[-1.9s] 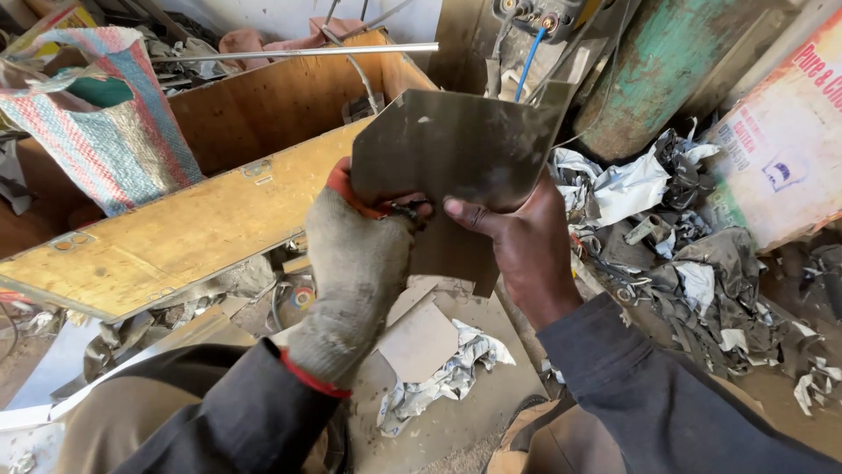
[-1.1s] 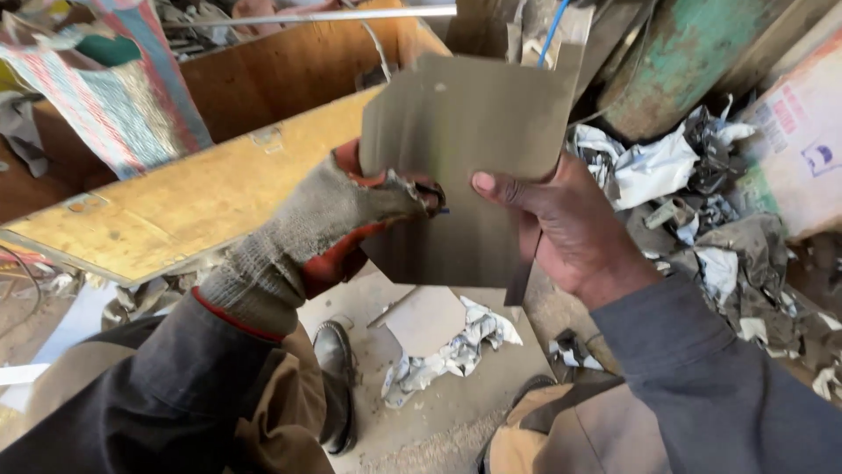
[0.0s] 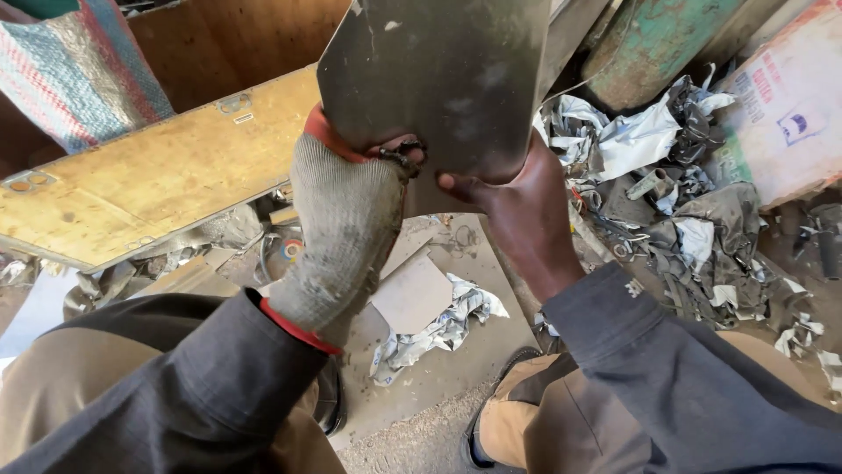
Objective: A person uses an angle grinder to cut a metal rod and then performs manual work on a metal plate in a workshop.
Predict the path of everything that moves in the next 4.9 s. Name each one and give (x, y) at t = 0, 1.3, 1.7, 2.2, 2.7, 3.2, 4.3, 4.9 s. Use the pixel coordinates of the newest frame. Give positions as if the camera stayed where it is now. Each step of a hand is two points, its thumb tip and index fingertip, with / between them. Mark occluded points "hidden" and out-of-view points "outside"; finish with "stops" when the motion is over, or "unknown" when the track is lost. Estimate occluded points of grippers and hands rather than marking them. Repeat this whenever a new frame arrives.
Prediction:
metal plate with cut corners: (438, 87) (453, 167) (477, 273) (470, 269) (428, 257) stops
metal plate with cut corners: (412, 292) (412, 292) (412, 292) (421, 250) (403, 110) hidden hidden hidden
left hand: (411, 156)/(383, 98) (436, 155)/(419, 120) (417, 232)/(405, 230) (396, 263)/(395, 265) (356, 122)/(356, 106) (409, 47)/(400, 17) (437, 102)/(385, 75) (355, 88)/(358, 36)
right hand: (435, 183)/(469, 132) (453, 168)/(458, 148) (472, 253)/(494, 229) (488, 276)/(506, 277) (466, 128)/(458, 137) (524, 112)/(510, 101) (440, 131)/(446, 110) (381, 180)/(379, 166)

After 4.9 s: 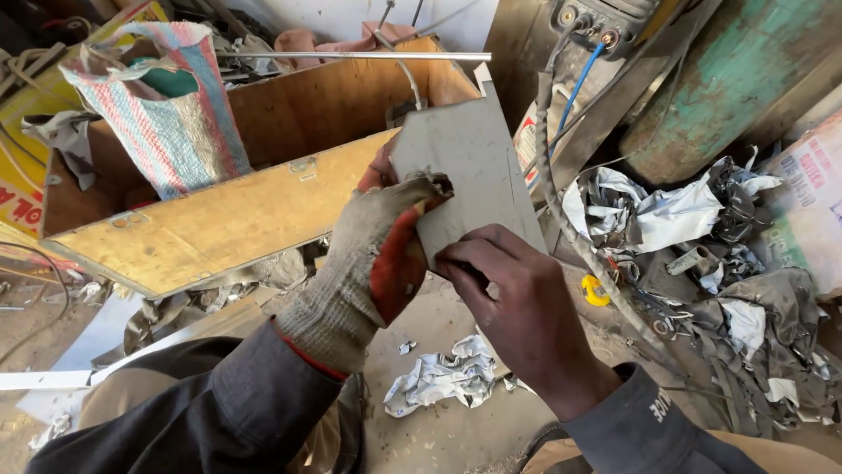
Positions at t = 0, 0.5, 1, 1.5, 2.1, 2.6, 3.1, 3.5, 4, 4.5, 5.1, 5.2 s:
metal plate with cut corners: hidden hidden hidden hidden hidden hidden hidden (548, 254) (523, 226) (800, 234) hidden hidden
black and white protective film: hidden hidden hidden hidden hidden (469, 250) (507, 240) (492, 229) (645, 189) (610, 197) (644, 184) (667, 159)
left hand: (428, 196)/(433, 154) (426, 211)/(413, 127) (431, 202)/(416, 135) (445, 199)/(428, 139) (438, 208)/(426, 140) (437, 223)/(408, 158) (496, 230)/(515, 188) (499, 242)/(502, 213) (449, 224)/(431, 191) (523, 254)/(518, 212) (480, 245)/(493, 221) (486, 230)/(482, 222)
right hand: (440, 265)/(440, 254) (443, 271)/(449, 273) (441, 275)/(443, 267) (443, 276)/(443, 270) (447, 281)/(443, 270) (490, 246)/(481, 250) (522, 248)/(511, 240) (518, 228)/(525, 237) (729, 173)/(755, 172) (612, 170)/(603, 170) (695, 176)/(686, 171) (742, 166)/(739, 152)

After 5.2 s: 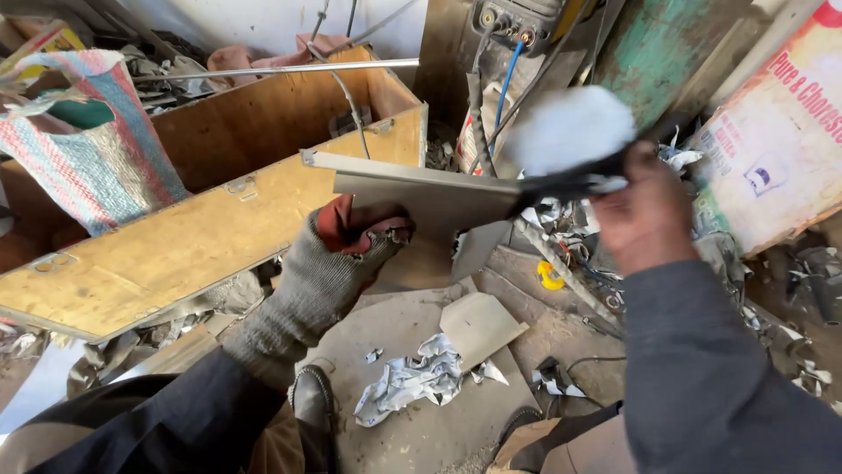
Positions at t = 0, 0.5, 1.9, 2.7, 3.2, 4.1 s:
metal plate with cut corners: (424, 221) (406, 217) (401, 244) (400, 235) (408, 234) (414, 211)
black and white protective film: (576, 147) (476, 217) (434, 275) (423, 292) (436, 296) hidden
left hand: (405, 234)/(401, 226) (391, 200)/(370, 215) (395, 263)/(402, 255) (391, 244)/(409, 199) (399, 241)/(414, 201) (347, 185)/(353, 190)
right hand: (638, 148)/(635, 136) (448, 218)/(468, 195) (405, 227)/(405, 226) (406, 256)/(415, 249) (419, 246)/(422, 251) unknown

